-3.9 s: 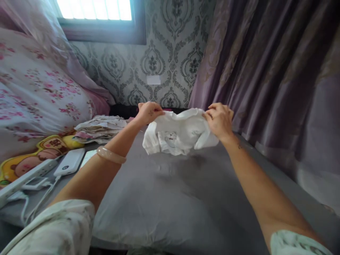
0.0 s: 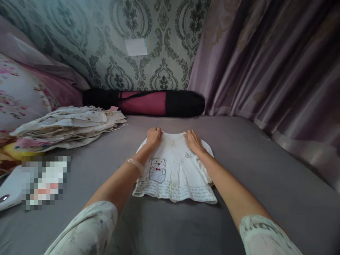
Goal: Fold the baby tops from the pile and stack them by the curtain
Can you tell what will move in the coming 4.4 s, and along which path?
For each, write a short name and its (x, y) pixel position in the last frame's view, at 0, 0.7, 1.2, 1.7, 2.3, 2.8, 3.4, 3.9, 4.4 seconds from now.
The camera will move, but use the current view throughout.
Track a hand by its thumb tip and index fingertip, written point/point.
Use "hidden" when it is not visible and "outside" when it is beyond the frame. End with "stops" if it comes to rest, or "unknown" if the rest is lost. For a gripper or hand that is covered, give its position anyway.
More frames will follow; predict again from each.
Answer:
left hand: (162, 132)/(160, 133) (176, 140)/(178, 137) (194, 148)/(196, 144) (197, 149)/(196, 141) (199, 142)/(196, 139) (195, 139)/(194, 138) (191, 140)/(188, 137) (180, 153)/(176, 144) (177, 159)/(172, 147)
right hand: (185, 135)/(186, 135) (213, 151)/(214, 157) (217, 169)/(219, 169) (233, 150)/(236, 154) (238, 150)/(238, 149) (236, 148)/(237, 149) (237, 148)/(240, 148) (190, 146)/(192, 139) (185, 144)/(188, 137)

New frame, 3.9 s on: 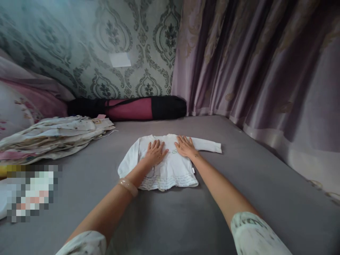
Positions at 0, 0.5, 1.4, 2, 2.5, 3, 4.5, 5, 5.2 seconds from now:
left hand: (167, 150)/(163, 143) (163, 155)/(159, 145) (128, 192)/(131, 174) (123, 182)/(129, 175) (98, 154)/(102, 155) (104, 150)/(102, 149) (121, 191)/(121, 180) (130, 183)/(130, 172) (123, 186)/(131, 175)
right hand: (175, 143)/(177, 137) (170, 142)/(173, 136) (160, 139)/(164, 134) (143, 143)/(145, 138) (142, 144)/(144, 138) (141, 144)/(141, 137) (192, 174)/(191, 167) (190, 177)/(191, 173) (195, 179)/(191, 174)

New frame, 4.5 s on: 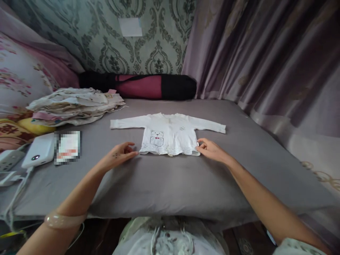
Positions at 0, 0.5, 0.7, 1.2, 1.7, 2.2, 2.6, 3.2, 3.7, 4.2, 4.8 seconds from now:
left hand: (139, 153)/(136, 147) (144, 150)/(144, 142) (138, 151)/(145, 144) (135, 155)/(140, 149) (169, 158)/(166, 154) (168, 152)/(167, 153) (168, 157)/(170, 156) (177, 141)/(178, 134) (176, 143)/(175, 134) (146, 138)/(143, 137) (141, 146)/(138, 143)
right hand: (197, 148)/(197, 143) (196, 150)/(196, 147) (200, 152)/(197, 148) (207, 157)/(203, 155) (173, 157)/(173, 153) (175, 140)/(177, 144) (172, 146)/(170, 148) (181, 133)/(179, 127) (182, 153)/(176, 144) (176, 143)/(169, 142) (159, 144)/(158, 136)

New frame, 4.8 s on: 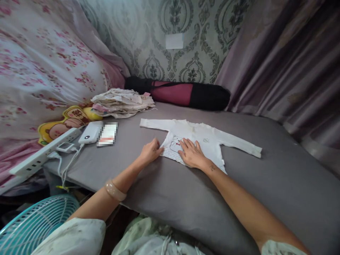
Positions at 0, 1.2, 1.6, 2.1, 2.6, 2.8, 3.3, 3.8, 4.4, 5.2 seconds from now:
left hand: (162, 148)/(160, 145) (154, 150)/(158, 148) (151, 149)/(156, 146) (164, 148)/(164, 145) (163, 150)/(161, 145) (164, 149)/(163, 143) (195, 159)/(194, 148) (196, 162)/(195, 148) (191, 133)/(188, 127) (189, 125)/(187, 120)
right hand: (179, 150)/(180, 142) (161, 146)/(168, 137) (146, 171)/(153, 155) (217, 160)/(217, 160) (221, 168)/(223, 163) (220, 166)/(221, 163) (197, 156)/(197, 146) (205, 183)/(200, 169) (198, 134)/(201, 129) (235, 133)/(234, 130)

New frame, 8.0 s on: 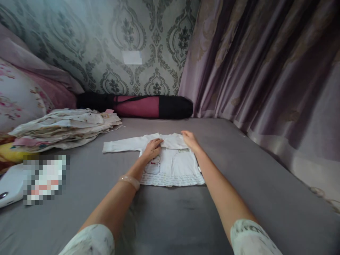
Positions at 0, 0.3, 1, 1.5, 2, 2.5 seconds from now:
right hand: (183, 134)/(179, 133) (188, 138)/(186, 135) (176, 142)/(179, 138) (181, 143)/(185, 137) (176, 141)/(181, 136) (170, 139)/(174, 135)

